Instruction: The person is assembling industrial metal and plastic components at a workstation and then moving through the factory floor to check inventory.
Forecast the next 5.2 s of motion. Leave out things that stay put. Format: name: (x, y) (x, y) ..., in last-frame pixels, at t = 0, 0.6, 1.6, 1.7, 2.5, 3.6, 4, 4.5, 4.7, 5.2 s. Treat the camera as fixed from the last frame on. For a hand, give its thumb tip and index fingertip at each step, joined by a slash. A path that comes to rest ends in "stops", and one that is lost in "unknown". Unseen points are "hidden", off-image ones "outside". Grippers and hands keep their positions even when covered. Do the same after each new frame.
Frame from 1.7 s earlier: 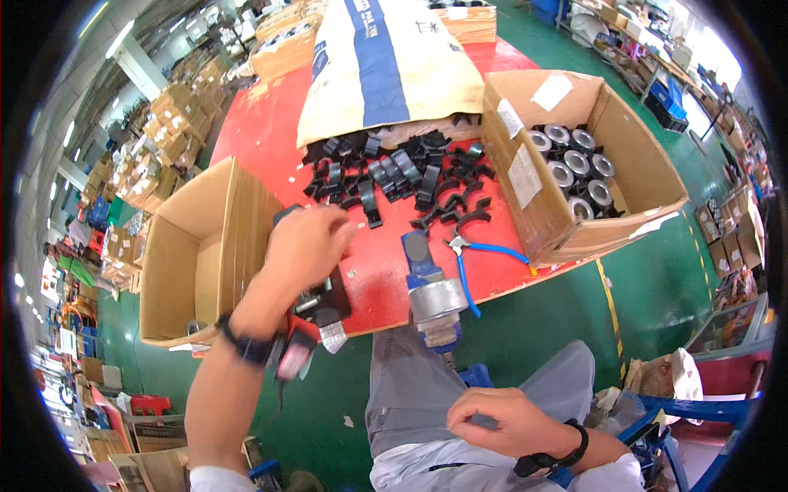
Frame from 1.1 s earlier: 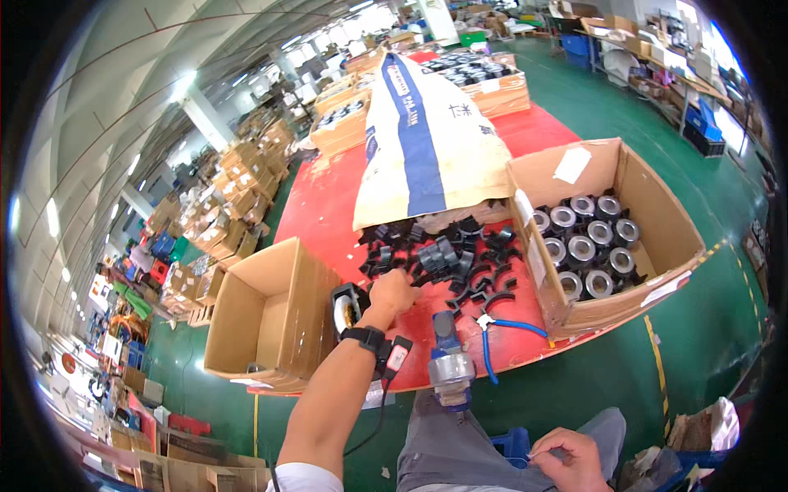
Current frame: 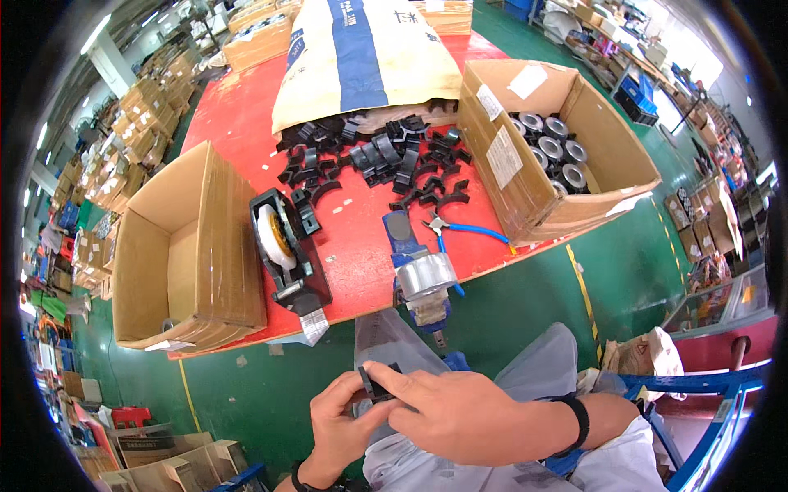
black plastic bracket: (378, 383) (370, 397) (374, 388) (374, 386) (446, 263) (430, 270) stops
strip of clear tape: hidden hidden hidden hidden hidden hidden (326, 348) (334, 352) (358, 342) (440, 305)
left hand: (396, 407)/(379, 373) (397, 412)/(382, 383) (387, 405)/(378, 380) (387, 404)/(378, 378) (417, 292)/(421, 269) (311, 316)/(305, 306) (303, 306)/(306, 300) (299, 304)/(297, 308) (313, 289)/(311, 284) (415, 231)/(413, 234)
right hand: (418, 426)/(415, 413) (387, 385)/(384, 377) (403, 412)/(393, 378) (403, 412)/(393, 376) (469, 412)/(463, 380) (300, 266)/(308, 268) (348, 396)/(352, 397) (362, 384)/(365, 388) (404, 397)/(407, 394) (461, 366)/(460, 369)

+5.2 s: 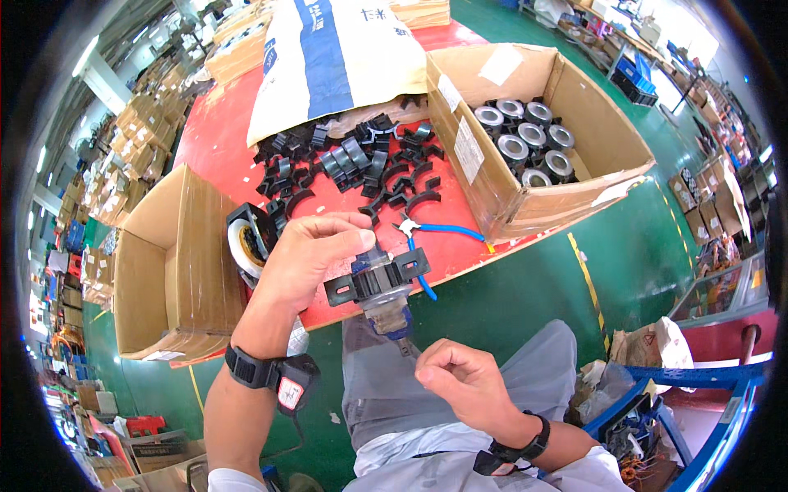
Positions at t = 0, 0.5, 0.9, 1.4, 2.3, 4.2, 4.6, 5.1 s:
silver metal bearing ring: (383, 293) (383, 293) (383, 293) (383, 293) (383, 293) hidden (450, 346) (623, 181)
black plastic bracket: (377, 278) (377, 278) (403, 268) (408, 264) (383, 281) (412, 266) (441, 314) (602, 142)
strip of clear tape: (396, 314) (396, 319) (397, 332) hidden hidden hidden hidden hidden
left hand: (367, 239)/(368, 241) (380, 265)/(371, 275) (386, 314)/(391, 257) (378, 279)/(389, 241) (374, 241)/(376, 218) (382, 293)/(397, 250) (423, 332)/(448, 272) (447, 324)/(426, 258)
right hand: (422, 375)/(423, 377) (405, 354)/(408, 362) (400, 348)/(404, 355) (407, 357)/(406, 360) (407, 332)/(375, 300) (412, 372)/(408, 344) (457, 379)/(450, 323) (625, 227)/(613, 185)

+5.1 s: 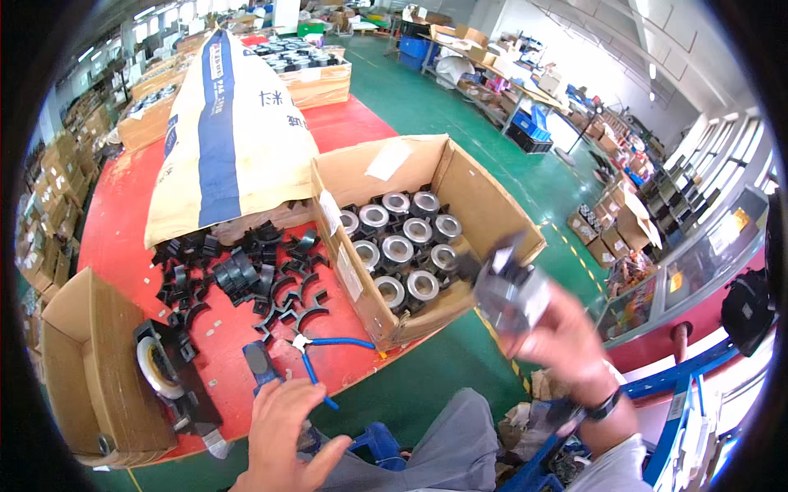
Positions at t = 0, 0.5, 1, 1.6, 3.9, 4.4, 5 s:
silver metal bearing ring: (515, 301) (491, 234) (481, 251) (475, 253) stops
black plastic bracket: (495, 262) (490, 215) (477, 236) hidden hidden hidden hidden
silver metal bearing ring: hidden hidden hidden hidden (96, 393) (78, 370) (281, 412)
left hand: (355, 445)/(325, 397) (355, 426)/(351, 408) (357, 429)/(353, 412) (356, 428)/(353, 409) (103, 408)/(100, 384) (87, 391)/(81, 364) (289, 430)/(266, 395)
right hand: (516, 349)/(505, 301) (515, 245)/(512, 243) (496, 272)/(492, 257) (489, 295)/(483, 293) (484, 257)/(480, 246) (442, 250)/(440, 246) (388, 462)/(383, 441)

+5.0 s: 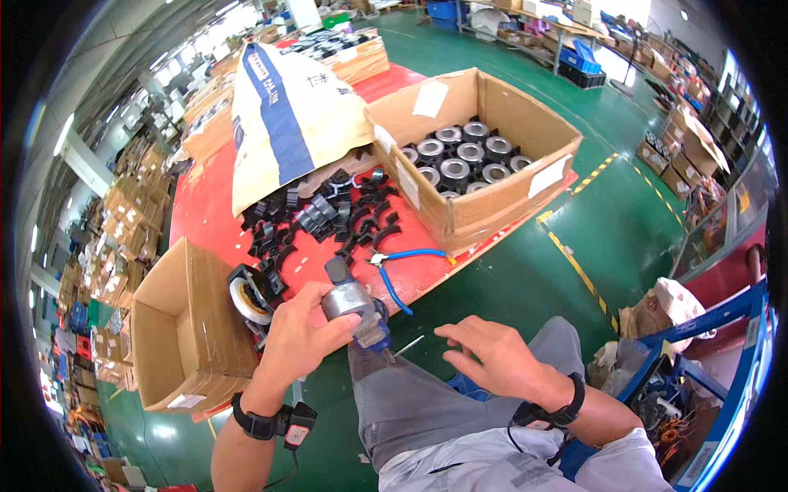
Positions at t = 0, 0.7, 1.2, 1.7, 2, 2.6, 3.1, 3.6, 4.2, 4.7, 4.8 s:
black plastic bracket: hidden hidden hidden hidden hidden hidden hidden (280, 222) (332, 388) (355, 398) (355, 398)
strip of sticker labels: (299, 368) (299, 368) (299, 368) (312, 388) (304, 377) (316, 382) (296, 366) stops
metal vise handle: (405, 348) (394, 358) stops
left hand: (355, 324)/(337, 296) (351, 334)/(331, 298) (324, 394)/(299, 376) (347, 421)/(341, 406) (343, 420)/(328, 405) (327, 427)/(306, 400) (276, 253)/(271, 249) (277, 237)/(269, 238) (344, 406)/(351, 402) (373, 418)/(361, 400) (377, 418)/(363, 399)
right hand: (451, 359)/(444, 334) (415, 388)/(410, 349) (420, 387)/(412, 354) (347, 410)/(341, 396) (317, 406)/(319, 397) (334, 398)/(336, 396) (424, 409)/(422, 405) (473, 388)/(471, 383) (408, 413)/(405, 406) (381, 430)/(381, 418) (386, 434)/(383, 422)

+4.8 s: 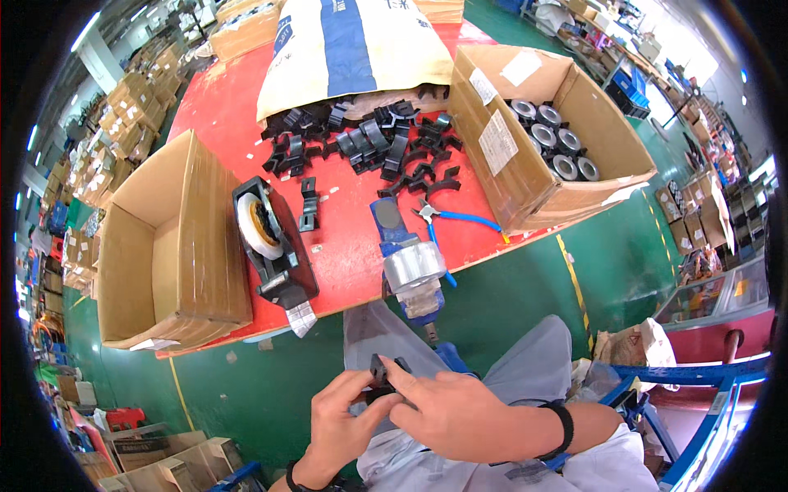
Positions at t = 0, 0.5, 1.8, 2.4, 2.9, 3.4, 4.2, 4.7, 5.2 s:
black plastic bracket: (384, 378) (382, 392) (393, 347) (443, 252) (423, 257) stops
strip of clear tape: hidden hidden hidden hidden hidden hidden (320, 353) (427, 300) (424, 303)
left hand: (396, 399)/(383, 375) (401, 410)/(391, 381) (382, 374)/(374, 347) (405, 285)/(413, 257) (288, 352)/(272, 326) (294, 311)/(286, 299) (285, 294)/(282, 295) (380, 215)/(380, 213) (400, 235)/(398, 241)
right hand: (414, 424)/(413, 410) (394, 379)/(393, 368) (406, 406)/(400, 355) (448, 407)/(443, 374) (374, 388)/(364, 352) (281, 262)/(291, 266) (352, 378)/(353, 385) (441, 381)/(445, 381) (446, 366)/(444, 369)

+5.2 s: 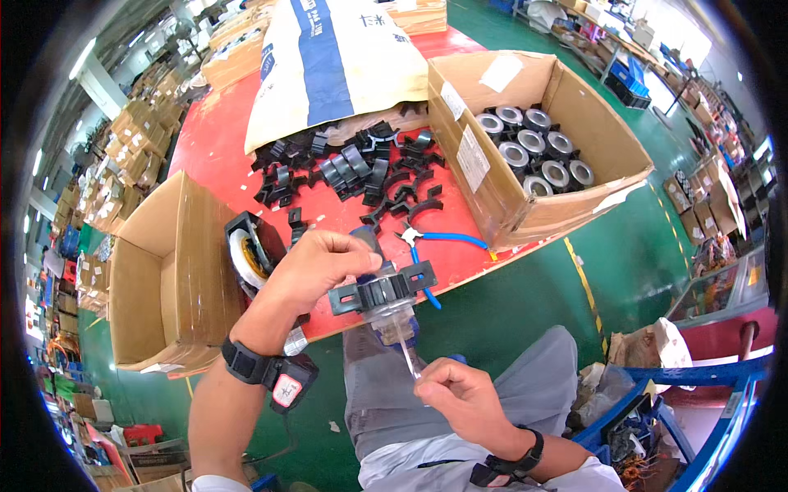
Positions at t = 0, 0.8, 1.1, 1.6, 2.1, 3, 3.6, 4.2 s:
black plastic bracket: (383, 289) (411, 281) (416, 275) (419, 272) (385, 287) (385, 287) (385, 287) (411, 274)
left hand: (373, 264)/(372, 270) (392, 333)/(394, 272) (382, 306)/(391, 261) (383, 280)/(390, 231) (362, 249)/(369, 234) (386, 293)/(381, 281) (336, 296)/(335, 240) (385, 310)/(390, 269)
right hand: (422, 390)/(422, 393) (406, 366)/(409, 374) (399, 343)/(408, 346) (427, 372)/(423, 370) (453, 364)/(446, 365) (468, 355)/(462, 355) (491, 353)/(484, 353) (407, 369)/(409, 352)

